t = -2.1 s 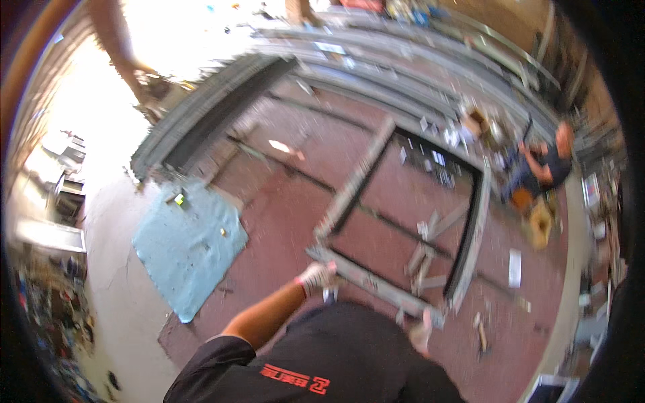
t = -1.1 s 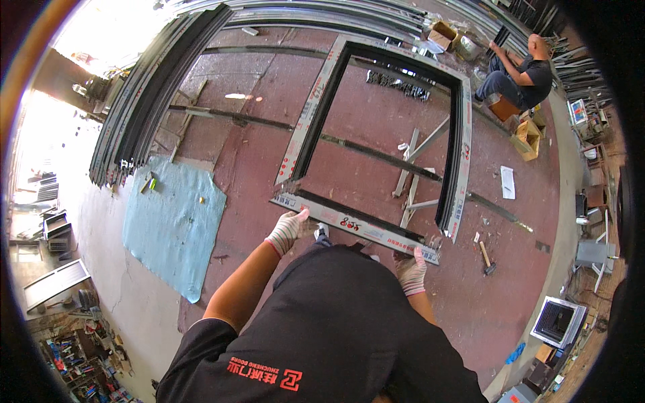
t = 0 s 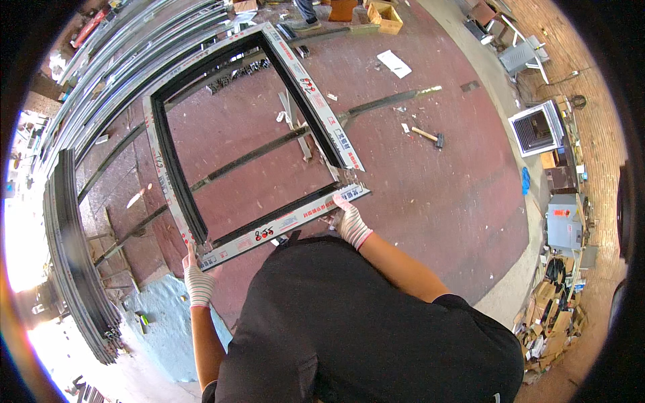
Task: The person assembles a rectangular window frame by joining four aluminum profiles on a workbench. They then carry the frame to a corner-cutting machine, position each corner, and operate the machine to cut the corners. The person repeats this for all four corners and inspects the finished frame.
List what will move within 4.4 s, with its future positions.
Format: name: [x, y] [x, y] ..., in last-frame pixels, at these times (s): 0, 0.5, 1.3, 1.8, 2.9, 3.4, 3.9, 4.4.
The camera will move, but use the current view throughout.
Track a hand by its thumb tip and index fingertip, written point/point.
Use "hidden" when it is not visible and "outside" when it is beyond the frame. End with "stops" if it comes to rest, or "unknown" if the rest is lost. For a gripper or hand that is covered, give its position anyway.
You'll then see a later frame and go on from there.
rectangular aluminum window frame: [247, 146] [249, 147] [250, 142] [240, 145] [236, 130] [228, 155] [236, 167] [243, 167]
left hand: [219, 266]/[187, 241] [219, 266]/[188, 243] [216, 267]/[187, 241] [195, 251]/[195, 248] [210, 248]/[211, 247] [204, 251]/[206, 244] [211, 258]/[207, 243] [205, 249]/[205, 238]
right hand: [335, 195]/[329, 197] [337, 192]/[329, 195] [323, 186]/[317, 193] [293, 205]/[283, 218] [260, 222]/[260, 228] [257, 224]/[252, 237] [253, 224]/[249, 238] [251, 227]/[247, 240]

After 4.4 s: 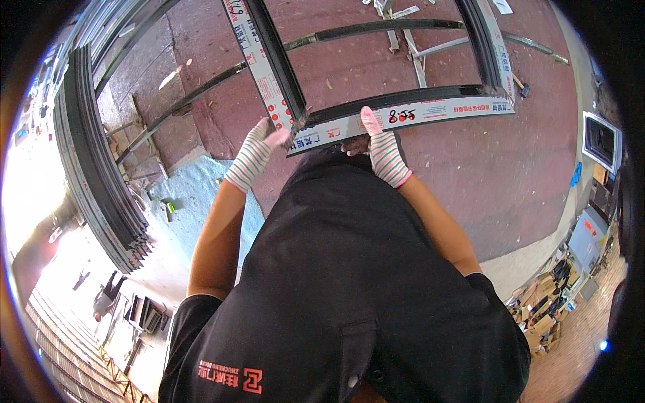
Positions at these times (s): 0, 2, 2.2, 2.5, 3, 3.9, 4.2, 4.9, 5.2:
rectangular aluminum window frame: [378, 35] [373, 10] [388, 6] [399, 1] [401, 6] [394, 7] [356, 27] outside outside
aluminum profile marked 558: [403, 114] [401, 114] [398, 112] [409, 112] [410, 111] [399, 128] [397, 134] [405, 118] [443, 111]
left hand: [288, 131]/[283, 117] [449, 74]/[486, 54] [463, 76]/[502, 75] [463, 78]/[496, 78] [466, 80]/[501, 81] [459, 43]/[479, 20] [252, 13]/[201, 9] [264, 8]/[240, 13] outside
right hand: [365, 112]/[348, 127] [486, 113]/[476, 110] [487, 112]/[483, 109] [486, 107]/[485, 103] [487, 104]/[484, 101] [505, 102]/[490, 93] [504, 42]/[502, 36] [478, 19]/[495, 25] [534, 68]/[544, 81]

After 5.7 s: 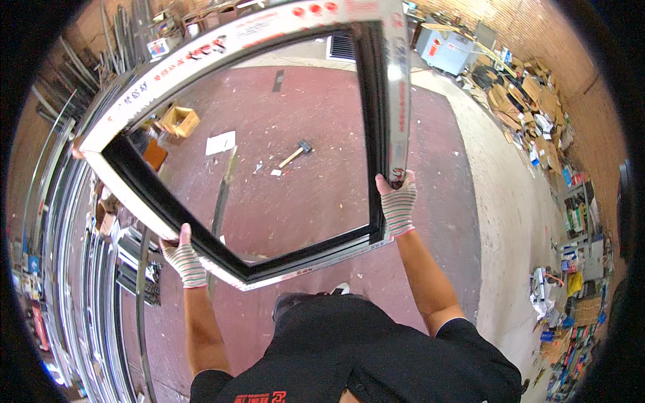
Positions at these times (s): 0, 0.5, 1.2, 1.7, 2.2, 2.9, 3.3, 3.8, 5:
rectangular aluminum window frame: [267, 146] [351, 148] [385, 192] [386, 199] [384, 201] [391, 192] [413, 155] [436, 120] [463, 65]
aluminum profile marked 558: [321, 262] [356, 208] [380, 199] [384, 204] [386, 208] [395, 204] hidden hidden hidden
left hand: [184, 225]/[171, 225] [277, 150]/[263, 141] [340, 165]/[336, 160] [339, 168]/[337, 168] [341, 176]/[340, 174] [359, 163]/[338, 162] [385, 116]/[371, 118] [406, 93]/[397, 96] [441, 47]/[439, 49]
right hand: [376, 178]/[392, 176] [430, 174]/[440, 170] [432, 217]/[435, 217] [433, 224]/[431, 222] [422, 224]/[422, 227] [427, 213]/[433, 224] [444, 189]/[450, 206] [469, 150]/[473, 164] [489, 83]/[490, 91]

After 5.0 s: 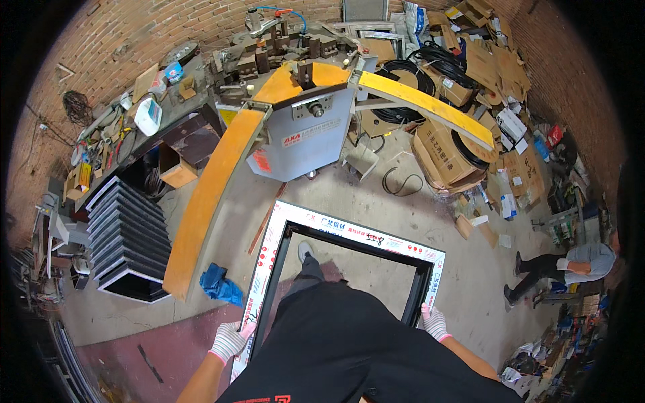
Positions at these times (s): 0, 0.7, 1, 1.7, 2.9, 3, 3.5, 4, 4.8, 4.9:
rectangular aluminum window frame: [338, 307] [334, 156] [331, 118] [320, 123] [323, 108] [316, 93] [320, 98] [316, 95] stops
left hand: [251, 326]/[250, 330] [249, 166]/[246, 175] [259, 125]/[252, 134] [263, 122]/[248, 132] [255, 140]/[237, 117] [265, 118]/[250, 97] [286, 83]/[271, 87] stops
right hand: [422, 306]/[424, 311] [427, 177]/[429, 190] [422, 135]/[425, 147] [409, 132]/[412, 146] [401, 105]/[408, 100] [382, 83]/[385, 70] [320, 76]/[331, 73] [320, 77]/[332, 73] stops

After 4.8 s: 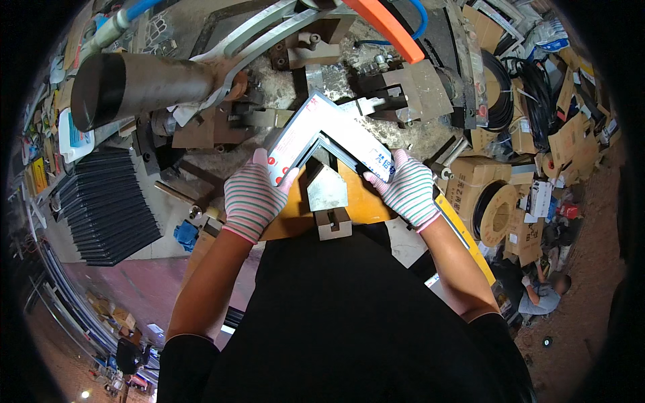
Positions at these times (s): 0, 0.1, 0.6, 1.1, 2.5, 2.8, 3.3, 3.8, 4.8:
pneumatic clamp arm with blue hose: [186, 83] [186, 83] [186, 83] [186, 83] [186, 83] [186, 83] [186, 76] [336, 116] [344, 130]
left hand: [291, 176]/[261, 165] [292, 174]/[262, 164] [294, 172]/[264, 161] [293, 174]/[266, 163] [292, 171]/[262, 162] [293, 168]/[263, 155] [212, 68]/[185, 25] [366, 133]/[324, 62] [272, 185]/[250, 163]
right hand: [366, 179]/[390, 160] [366, 178]/[391, 158] [367, 177]/[392, 157] [368, 180]/[392, 160] [367, 178]/[392, 161] [366, 173]/[392, 156] [366, 165]/[387, 146] [367, 165]/[388, 133] [374, 177]/[400, 150]

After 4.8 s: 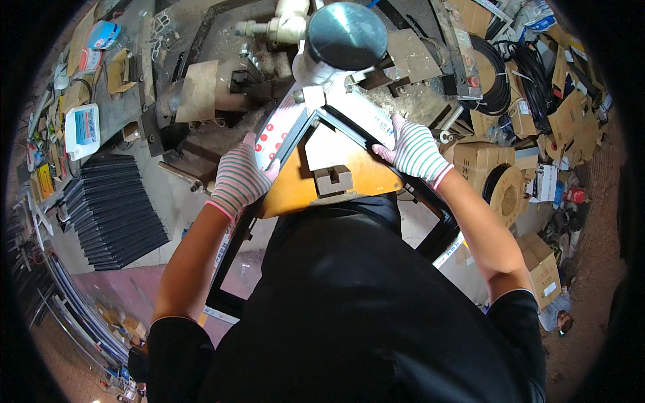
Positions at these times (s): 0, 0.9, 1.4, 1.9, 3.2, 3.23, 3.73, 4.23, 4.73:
pneumatic clamp arm with blue hose: [328, 55] [328, 55] [328, 55] [328, 55] [328, 55] [328, 55] [328, 55] [328, 55] [291, 45]
left hand: [274, 163]/[252, 144] [270, 164]/[248, 137] [264, 162]/[251, 141] [262, 162]/[244, 141] [260, 160]/[244, 140] [261, 159]/[244, 140] [267, 160]/[248, 140] [290, 133]/[262, 107] [319, 69]/[286, 30]
right hand: [374, 149]/[397, 123] [374, 148]/[391, 125] [368, 146]/[381, 124] [369, 142]/[376, 127] [370, 143]/[378, 128] [370, 143]/[378, 128] [369, 144]/[381, 126] [369, 140]/[389, 124] [368, 140]/[390, 121]

